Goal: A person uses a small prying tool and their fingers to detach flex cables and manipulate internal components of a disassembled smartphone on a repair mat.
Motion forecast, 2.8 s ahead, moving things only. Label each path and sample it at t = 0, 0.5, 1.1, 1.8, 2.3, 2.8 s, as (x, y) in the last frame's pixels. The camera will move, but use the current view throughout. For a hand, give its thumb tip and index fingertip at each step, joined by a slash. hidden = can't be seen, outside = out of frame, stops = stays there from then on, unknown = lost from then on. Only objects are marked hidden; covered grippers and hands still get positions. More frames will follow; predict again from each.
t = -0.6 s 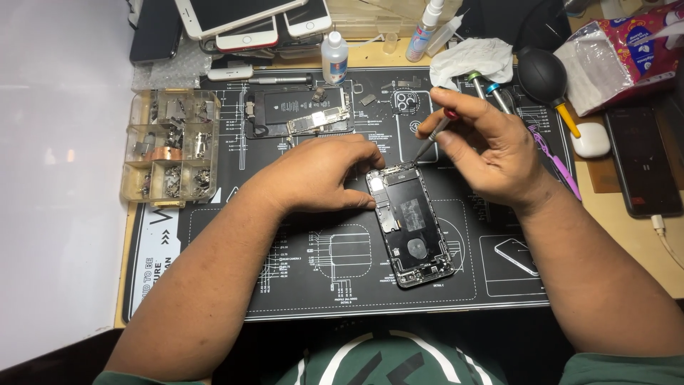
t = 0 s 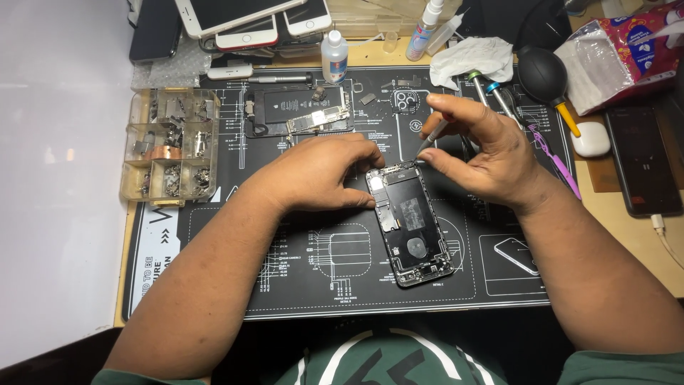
red-capped precision screwdriver: (432, 137) (432, 135) (450, 116) (476, 58) (478, 52) (485, 95)
right hand: (425, 156)/(433, 98) (428, 157)/(434, 98) (444, 137)/(480, 60) (447, 103)/(456, 61) (447, 95)/(459, 45) (457, 133)/(471, 125)

